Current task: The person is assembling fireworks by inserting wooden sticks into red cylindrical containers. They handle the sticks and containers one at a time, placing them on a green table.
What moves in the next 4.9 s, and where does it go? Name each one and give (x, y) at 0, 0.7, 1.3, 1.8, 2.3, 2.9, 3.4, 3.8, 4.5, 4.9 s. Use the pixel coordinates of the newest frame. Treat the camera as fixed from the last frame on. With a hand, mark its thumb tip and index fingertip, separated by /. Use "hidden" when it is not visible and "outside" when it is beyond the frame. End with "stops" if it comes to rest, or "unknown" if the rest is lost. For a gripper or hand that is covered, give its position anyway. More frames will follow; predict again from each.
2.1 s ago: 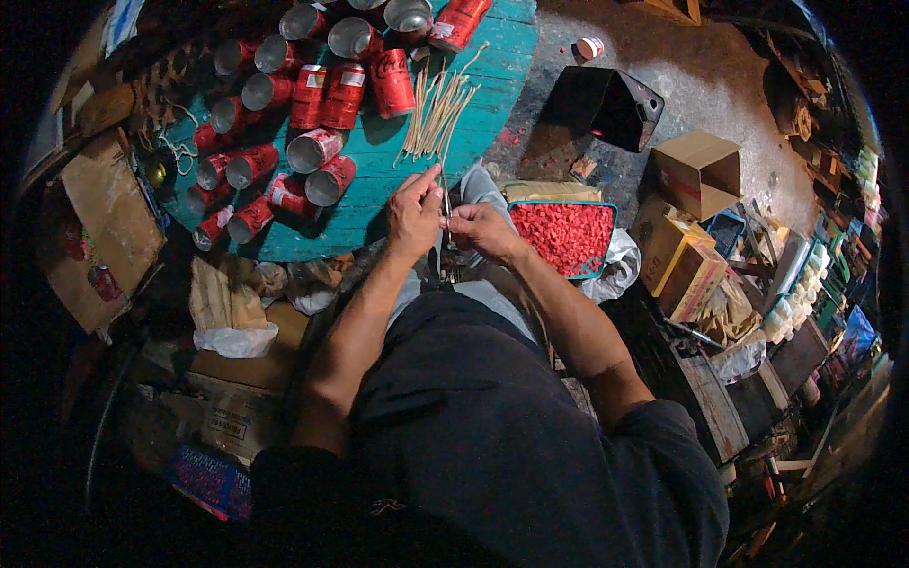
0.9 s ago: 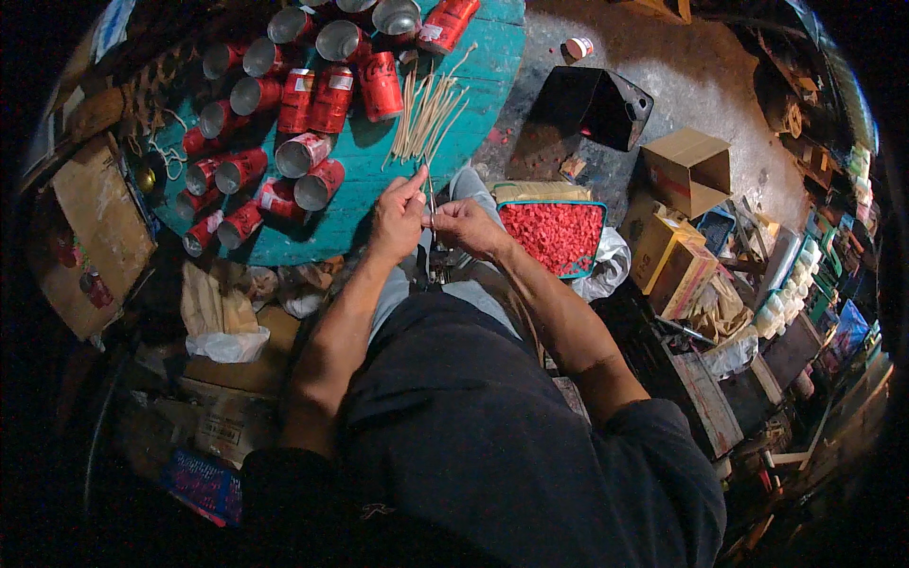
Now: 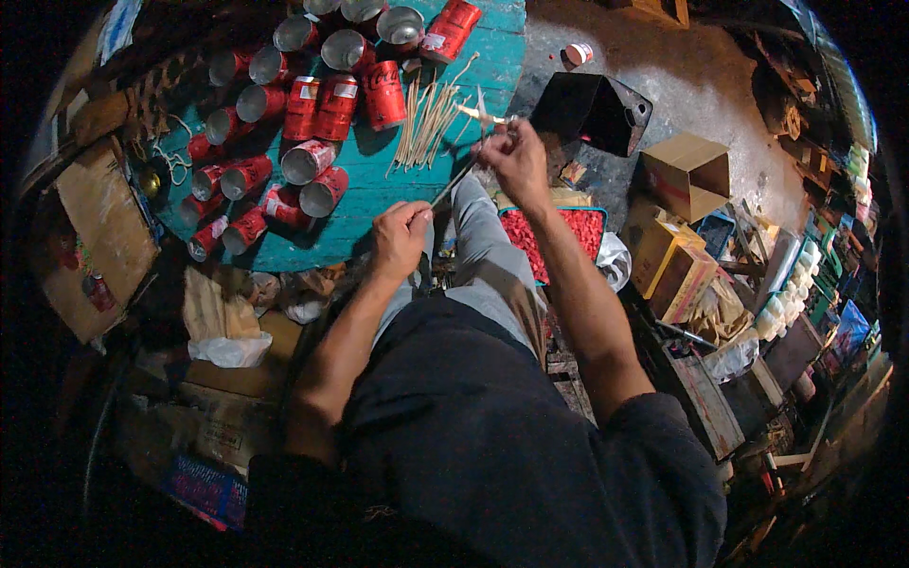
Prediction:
metal scissors: (486, 119) (446, 220) (437, 212) (434, 214) (434, 212) (490, 91) (453, 223) (446, 214) stops
length of beige wick string: (452, 185) (427, 194) (429, 217) (428, 224) (426, 229) (452, 169) (437, 195) (432, 216) stops
left hand: (427, 211)/(426, 202) (425, 195)/(426, 183) (426, 200)/(431, 176) (424, 201)/(430, 177) (418, 208)/(423, 184) (434, 209)/(432, 200) (436, 191)/(436, 179) (431, 193)/(432, 175) (432, 197)/(436, 176) (430, 202)/(435, 180)
right hand: (481, 146)/(492, 132) (437, 236)/(445, 250) (429, 221)/(441, 236) (426, 223)/(439, 239) (425, 225)/(439, 238) (481, 129)/(496, 115) (447, 240)/(460, 250) (438, 223)/(449, 235) stops

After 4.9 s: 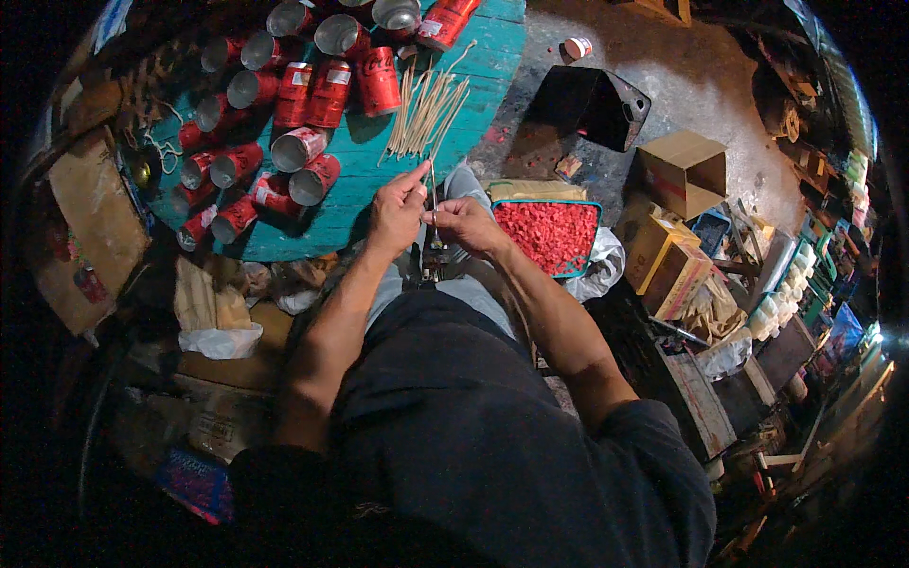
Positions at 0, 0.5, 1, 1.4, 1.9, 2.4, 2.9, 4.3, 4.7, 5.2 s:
metal scissors: (435, 204) (430, 204) (429, 200) (467, 161) (494, 144) (439, 218) (434, 211) (425, 207) (426, 205) outside
length of beige wick string: (425, 213) (423, 212) (421, 226) (430, 197) (424, 204) (422, 207) (419, 218) (411, 212) (405, 221) (400, 210)
left hand: (422, 191)/(429, 169) (418, 196)/(423, 174) (416, 195)/(419, 172) (429, 204)/(430, 192) (431, 183)/(435, 185) (429, 189)/(430, 177) (428, 186)/(430, 173) (420, 182)/(423, 170) (407, 183)/(411, 171) (401, 171)/(403, 166)
right hand: (425, 215)/(439, 227) (420, 217)/(435, 230) (420, 212)/(431, 224) (447, 174)/(462, 158) (481, 152)/(490, 153) (430, 234)/(442, 245) (426, 224)/(430, 233) (415, 218)/(433, 235) (417, 223)/(424, 237) (525, 14)/(528, 17)

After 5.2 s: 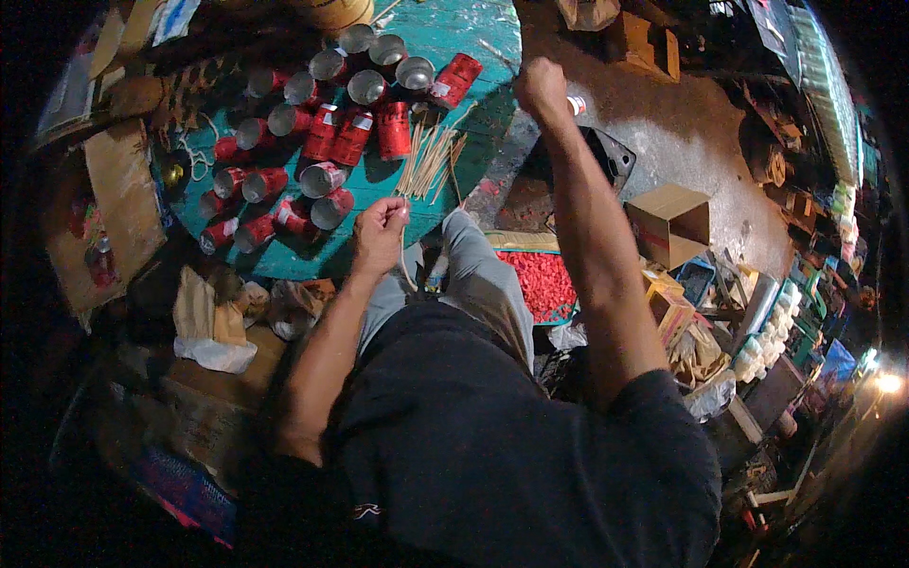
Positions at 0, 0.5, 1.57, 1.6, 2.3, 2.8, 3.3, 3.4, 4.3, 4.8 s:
metal scissors: (504, 60) (473, 37) stops
length of beige wick string: (402, 244) (404, 214) (414, 227) (414, 227) (384, 241) (265, 328) (272, 319) (274, 316) (289, 327) (297, 333)
red open-topped soda can: (332, 209) (332, 209) (332, 209) (332, 209) (279, 271) (223, 289) (240, 296) (244, 293) (252, 309) (261, 314)
left hand: (405, 211)/(407, 206) (401, 191)/(395, 175) (370, 229)/(352, 225) (371, 223)/(344, 219) (309, 272)/(264, 240) (198, 287)/(242, 266) (211, 301)/(261, 271) (213, 298)/(259, 266) (249, 328)/(268, 271) (265, 331)/(285, 275)
right hand: (520, 78)/(524, 80) (495, 43)/(496, 42) (434, 244)/(433, 235) (435, 243)/(434, 233) (398, 263)/(399, 249) (313, 347)/(285, 336) (321, 347)/(290, 328) (323, 352)/(289, 324) (324, 359)/(299, 322) (331, 359)/(305, 329)

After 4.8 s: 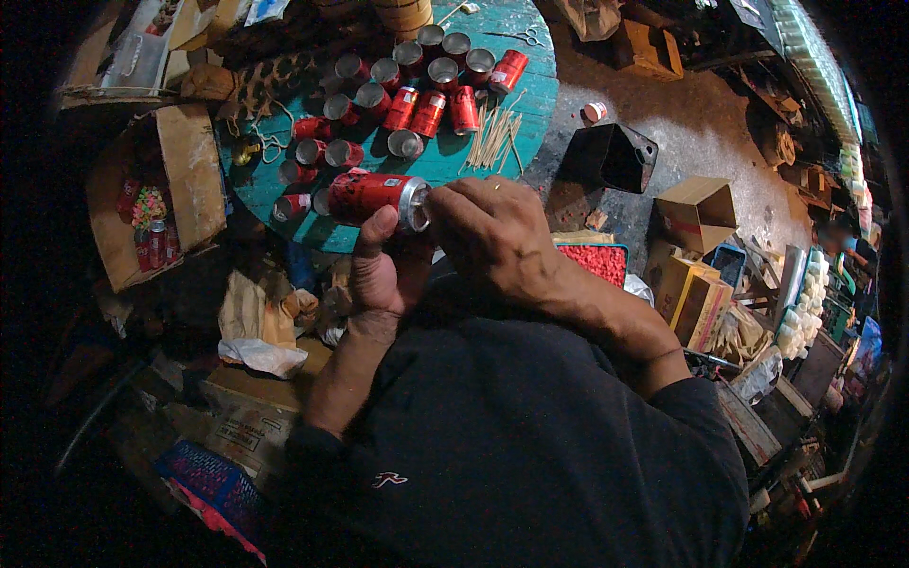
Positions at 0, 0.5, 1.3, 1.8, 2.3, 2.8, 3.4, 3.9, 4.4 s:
length of beige wick string: (420, 206) (423, 205) (482, 179) (474, 192) (457, 216) (455, 212) (457, 204) (486, 194) (498, 177)
red open-topped soda can: (379, 200) (384, 201) (403, 200) (410, 185) stops
left hand: (383, 213)/(397, 181) (381, 212)/(400, 185) (424, 202)/(396, 185) (447, 220)/(420, 201) (451, 214)/(445, 217) (444, 211)/(443, 218) (450, 207)/(455, 214) (458, 200)/(459, 209) (473, 185)/(474, 193)
right hand: (447, 239)/(433, 196) (445, 239)/(436, 203) (485, 185)/(487, 182) (484, 199)/(482, 193) (473, 220)/(467, 214) (475, 221)/(461, 209) (480, 211)/(468, 200) (529, 189)/(519, 188) (546, 164)/(530, 153)

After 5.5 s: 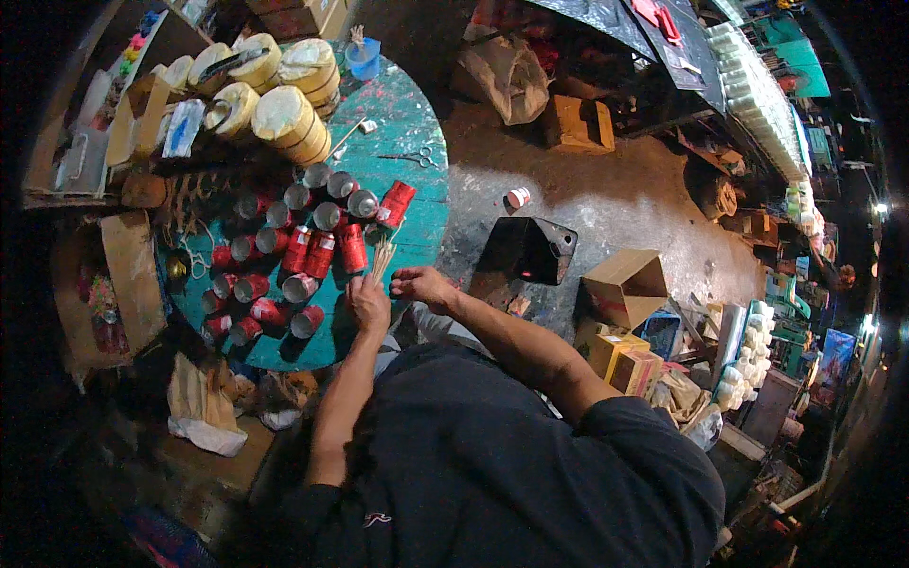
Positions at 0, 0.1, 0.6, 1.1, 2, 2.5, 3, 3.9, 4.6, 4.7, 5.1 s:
red open-topped soda can: (307, 321) (307, 321) (307, 321) (307, 321) (313, 321) (321, 381) (318, 375) (310, 373) (311, 378) (311, 382) (305, 374)
left hand: (379, 285)/(373, 276) (376, 286)/(370, 278) (377, 287)/(361, 275) (377, 292)/(365, 281) (327, 323)/(300, 313) (344, 385)/(312, 351) (339, 376)/(314, 353) (320, 372)/(299, 354) (316, 373)/(295, 365) (315, 374)/(295, 366) (323, 372)/(294, 359)
right hand: (397, 284)/(393, 277) (398, 282)/(395, 276) (411, 243)/(414, 227) (402, 254)/(400, 234) (395, 328)/(396, 308) (326, 409)/(309, 366) (345, 390)/(318, 378) (334, 382)/(313, 369) (335, 384)/(319, 371) (334, 386)/(316, 375) (330, 381)/(323, 365)

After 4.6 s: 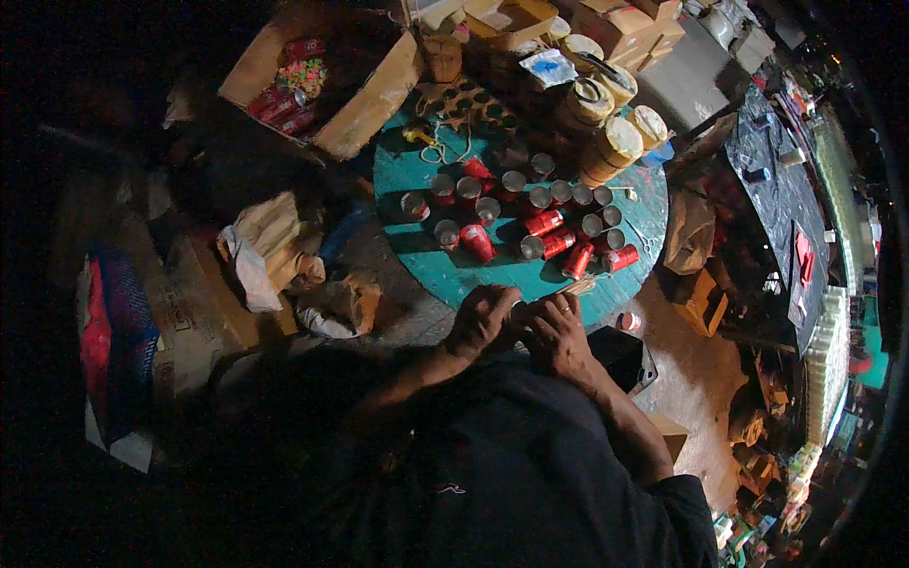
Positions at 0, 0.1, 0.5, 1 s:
red open-topped soda can: (514, 315) (511, 318) (522, 309) (578, 320)
left hand: (518, 316)/(516, 296) (516, 316)/(513, 297) (537, 319)/(526, 291) (585, 335)/(585, 301)
right hand: (531, 335)/(527, 316) (528, 336)/(525, 316) (559, 328)/(565, 313) (581, 355)/(580, 330)

